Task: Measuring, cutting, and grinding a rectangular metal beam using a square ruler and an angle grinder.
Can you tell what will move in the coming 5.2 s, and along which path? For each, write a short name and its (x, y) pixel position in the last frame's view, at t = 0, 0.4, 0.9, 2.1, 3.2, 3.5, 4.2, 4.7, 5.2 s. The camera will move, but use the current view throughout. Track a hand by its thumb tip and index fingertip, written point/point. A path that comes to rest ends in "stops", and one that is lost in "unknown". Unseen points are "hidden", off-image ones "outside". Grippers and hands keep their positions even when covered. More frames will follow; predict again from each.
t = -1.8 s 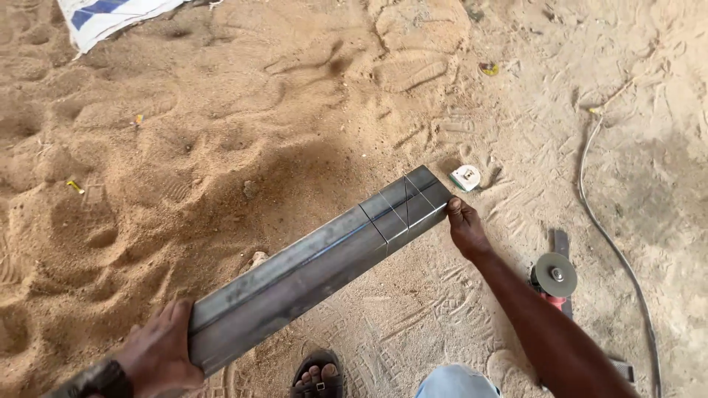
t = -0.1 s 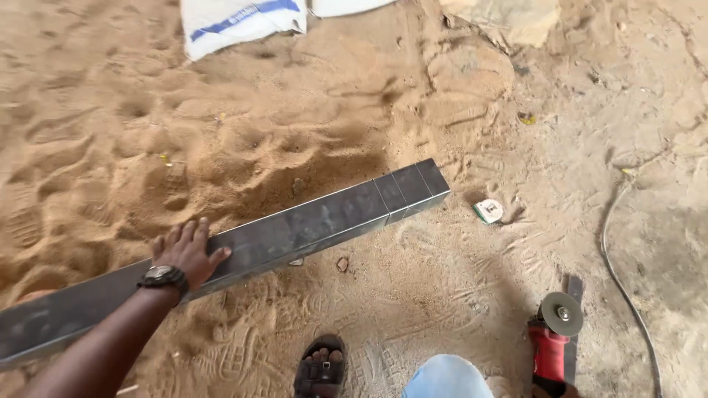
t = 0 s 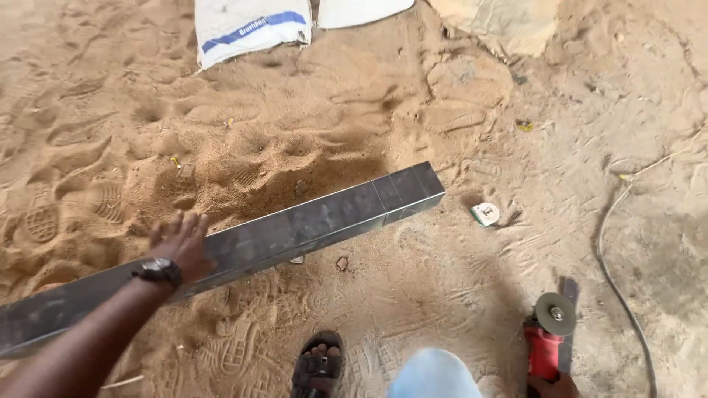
long rectangular metal beam: (227, 254) (204, 272) stops
red and black angle grinder: (545, 352) (530, 339) (642, 324) (483, 259) (443, 259) (443, 257) stops
left hand: (213, 266)/(204, 215) (211, 241)/(219, 195) (462, 361)/(473, 311) (465, 266)/(475, 273) (455, 254)/(459, 269) (451, 255)/(457, 269) (458, 252)/(459, 270) stops
right hand: (531, 384)/(544, 377) (520, 341)/(512, 349) (604, 326)/(641, 305) (484, 268)/(499, 264) (441, 265)/(465, 258) stops

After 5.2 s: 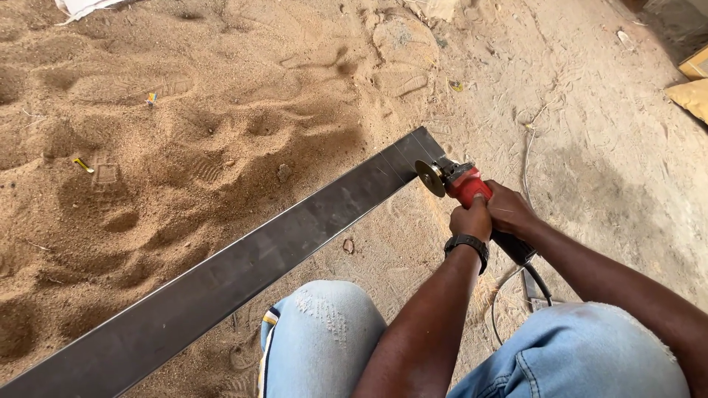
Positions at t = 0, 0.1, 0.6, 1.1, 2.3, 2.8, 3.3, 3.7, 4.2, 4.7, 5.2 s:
red and black angle grinder: (477, 196) (477, 196) (475, 193) (472, 192) (468, 182) (465, 177) (464, 174) (463, 174) (462, 171) (458, 166) (455, 163)
left hand: (479, 194)/(472, 211) (479, 194)/(470, 211) (477, 189)/(470, 208) (476, 187)/(469, 207) (471, 177)/(465, 197) (468, 175)/(461, 194) (467, 172)/(460, 192) (466, 170)/(458, 190) (464, 166)/(456, 188) (461, 163)/(454, 184) (459, 160)/(452, 180)
right hand: (469, 210)/(480, 196) (469, 207)/(479, 194) (467, 205)/(474, 191) (465, 202)/(477, 190) (461, 194)/(471, 181) (458, 190)/(469, 177) (458, 189)/(467, 175) (455, 186)/(463, 177) (457, 185)/(466, 171) (454, 181)/(460, 167) (450, 174)/(455, 166)

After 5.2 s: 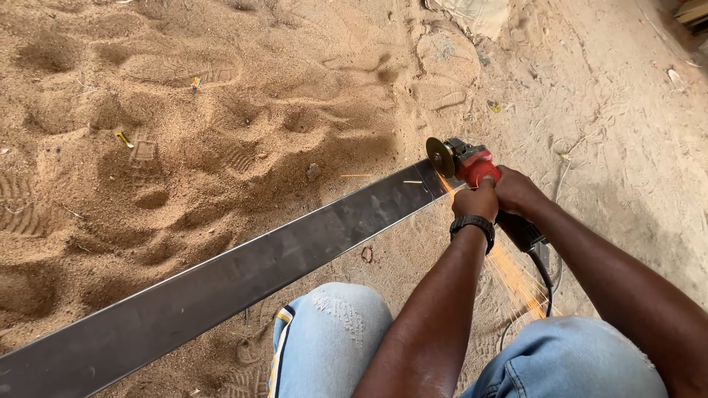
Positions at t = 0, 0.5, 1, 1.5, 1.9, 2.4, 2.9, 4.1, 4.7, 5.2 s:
red and black angle grinder: (486, 179) (484, 179) (500, 206) (505, 217) (503, 211) (501, 208) (498, 203) (487, 195) (493, 208) (502, 239)
left hand: (491, 177)/(480, 196) (489, 178)/(479, 195) (506, 206)/(495, 225) (510, 216)/(498, 235) (507, 212)/(495, 231) (505, 208)/(494, 227) (501, 201)/(490, 223) (492, 193)/(481, 212) (496, 205)/(490, 224) (503, 236)/(498, 253)
right hand: (479, 190)/(485, 183) (477, 191)/(481, 184) (499, 214)/(502, 208) (497, 227)/(508, 219) (496, 224)/(508, 215) (492, 219)/(503, 208) (489, 213)/(502, 207) (481, 206)/(491, 195) (487, 212)/(498, 208) (502, 240)/(511, 237)

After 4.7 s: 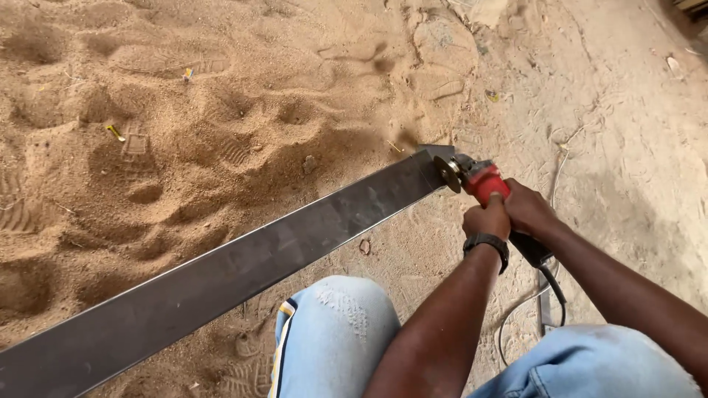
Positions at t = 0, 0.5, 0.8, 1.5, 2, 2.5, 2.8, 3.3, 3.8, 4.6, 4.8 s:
red and black angle grinder: (494, 196) (504, 226) (504, 249) (504, 236) (500, 228) (498, 226) (499, 223) (497, 220) (496, 210) (493, 205) (493, 203)
left hand: (498, 192)/(491, 212) (505, 222)/(500, 240) (505, 246)/(496, 261) (508, 234)/(489, 248) (506, 227)/(488, 241) (505, 223)/(487, 238) (505, 222)/(486, 237) (504, 217)/(485, 234) (503, 210)/(484, 226) (500, 204)/(479, 220) (499, 204)/(478, 218)
right hand: (489, 200)/(499, 196) (504, 226)/(512, 224) (505, 257)/(514, 249) (496, 241)/(496, 235) (495, 232)/(496, 228) (491, 236)/(490, 222) (488, 238)/(488, 224) (488, 234)/(492, 224) (485, 218)/(483, 210) (483, 215)/(483, 212) (482, 213)/(484, 210)

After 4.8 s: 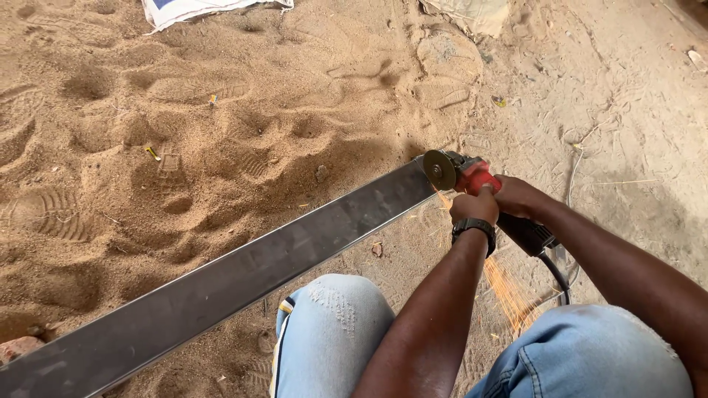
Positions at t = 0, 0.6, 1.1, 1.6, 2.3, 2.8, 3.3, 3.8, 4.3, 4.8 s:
red and black angle grinder: (487, 187) (484, 184) (477, 175) (475, 172) (493, 195) (496, 206) (495, 214) (494, 206) (491, 199) (489, 205)
left hand: (490, 186)/(473, 201) (489, 182)/(472, 196) (482, 172)/(464, 188) (479, 169)/(459, 186) (498, 195)/(483, 211) (500, 207)/(484, 222) (498, 214)/(483, 230) (498, 205)/(482, 222) (495, 199)/(479, 215) (492, 203)/(473, 218)
right hand: (477, 197)/(480, 195) (477, 194)/(478, 190) (471, 188)/(471, 184) (470, 186)/(471, 178) (485, 204)/(483, 201) (489, 217)/(494, 214) (489, 225)/(486, 223) (486, 213)/(487, 210) (482, 212)/(484, 207) (480, 212)/(480, 214)

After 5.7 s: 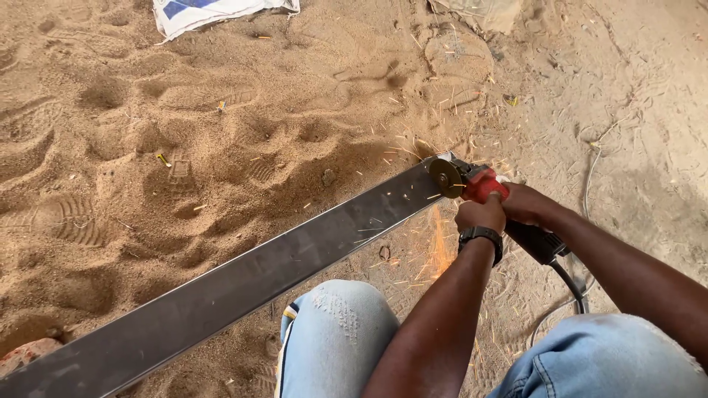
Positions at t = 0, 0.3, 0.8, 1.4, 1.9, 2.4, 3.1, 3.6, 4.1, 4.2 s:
red and black angle grinder: (496, 193) (494, 192) (491, 190) (488, 188) (577, 208) (632, 296) (596, 313) (552, 265) (524, 275) (523, 273)
short metal tube offcut: (446, 157) (446, 157) (446, 157) (446, 157) (446, 157) (446, 157) (473, 148) (414, 170) (416, 181) (421, 182)
left hand: (499, 193)/(482, 209) (496, 192)/(480, 207) (493, 190)/(476, 205) (489, 189)/(474, 206) (604, 281)/(567, 215) (503, 246)/(505, 237) (470, 146)/(465, 140) (410, 188)/(401, 183) (410, 207)/(408, 128) (416, 206)/(421, 140)
right hand: (488, 203)/(489, 204) (485, 199)/(488, 202) (482, 200)/(486, 199) (481, 200)/(479, 186) (561, 213)/(559, 206) (620, 287)/(623, 290) (588, 312)/(586, 312) (541, 266)/(542, 254) (512, 275)/(515, 262) (510, 275)/(517, 259)

